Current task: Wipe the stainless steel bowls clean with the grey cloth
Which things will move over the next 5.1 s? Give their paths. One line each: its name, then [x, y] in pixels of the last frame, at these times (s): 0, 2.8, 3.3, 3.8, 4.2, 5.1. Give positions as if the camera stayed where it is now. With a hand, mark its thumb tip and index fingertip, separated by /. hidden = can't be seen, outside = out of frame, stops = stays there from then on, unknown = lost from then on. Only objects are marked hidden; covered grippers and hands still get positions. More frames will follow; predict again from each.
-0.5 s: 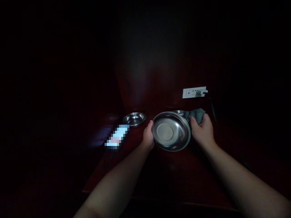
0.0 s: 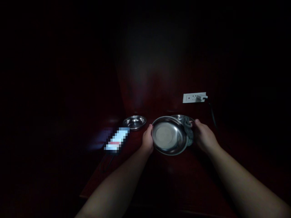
stainless steel bowl: [170, 136] [172, 140] [173, 142] [173, 134] stops
grey cloth: hidden [191, 146] [191, 142] [191, 138] [190, 136] [189, 136]
left hand: [152, 125]/[156, 127] [157, 126]/[162, 131] [157, 127]/[160, 131] [153, 126]/[161, 129] [159, 128]/[163, 128] [158, 126]/[164, 126]

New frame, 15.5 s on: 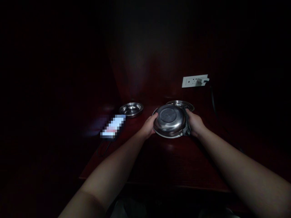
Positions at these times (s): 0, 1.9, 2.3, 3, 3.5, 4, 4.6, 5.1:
stainless steel bowl: [170, 121] [171, 124] [173, 117] [172, 118] [172, 119] [172, 121] [172, 123] [175, 115]
grey cloth: [187, 125] hidden [191, 120] [189, 124] [189, 125] [190, 125] [191, 126] [194, 117]
left hand: [157, 114]/[162, 116] [159, 116]/[163, 117] [154, 113]/[162, 117] [158, 114]/[164, 115] [159, 114]/[163, 115] [160, 115]/[163, 116] [162, 117]/[162, 118] [165, 120]/[164, 121]

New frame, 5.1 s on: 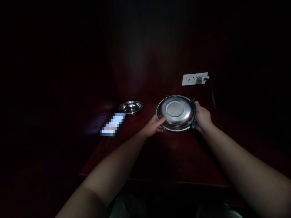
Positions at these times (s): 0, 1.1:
grey cloth: [194, 115] [188, 122]
left hand: [165, 117]/[164, 118] [159, 114]/[161, 114]
right hand: [194, 101]/[190, 106] [187, 107]/[184, 111]

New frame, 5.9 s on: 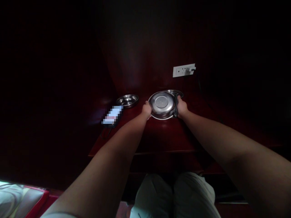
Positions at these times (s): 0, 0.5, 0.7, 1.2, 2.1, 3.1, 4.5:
stainless steel bowl: [162, 105] [163, 106] [163, 106] [163, 107] [164, 109] [163, 111] [165, 112]
left hand: [147, 101]/[152, 103] [148, 101]/[153, 104] [148, 102]/[153, 103] [148, 103]/[152, 102] [150, 103]/[156, 103] [150, 102]/[156, 103] [155, 105]/[156, 107]

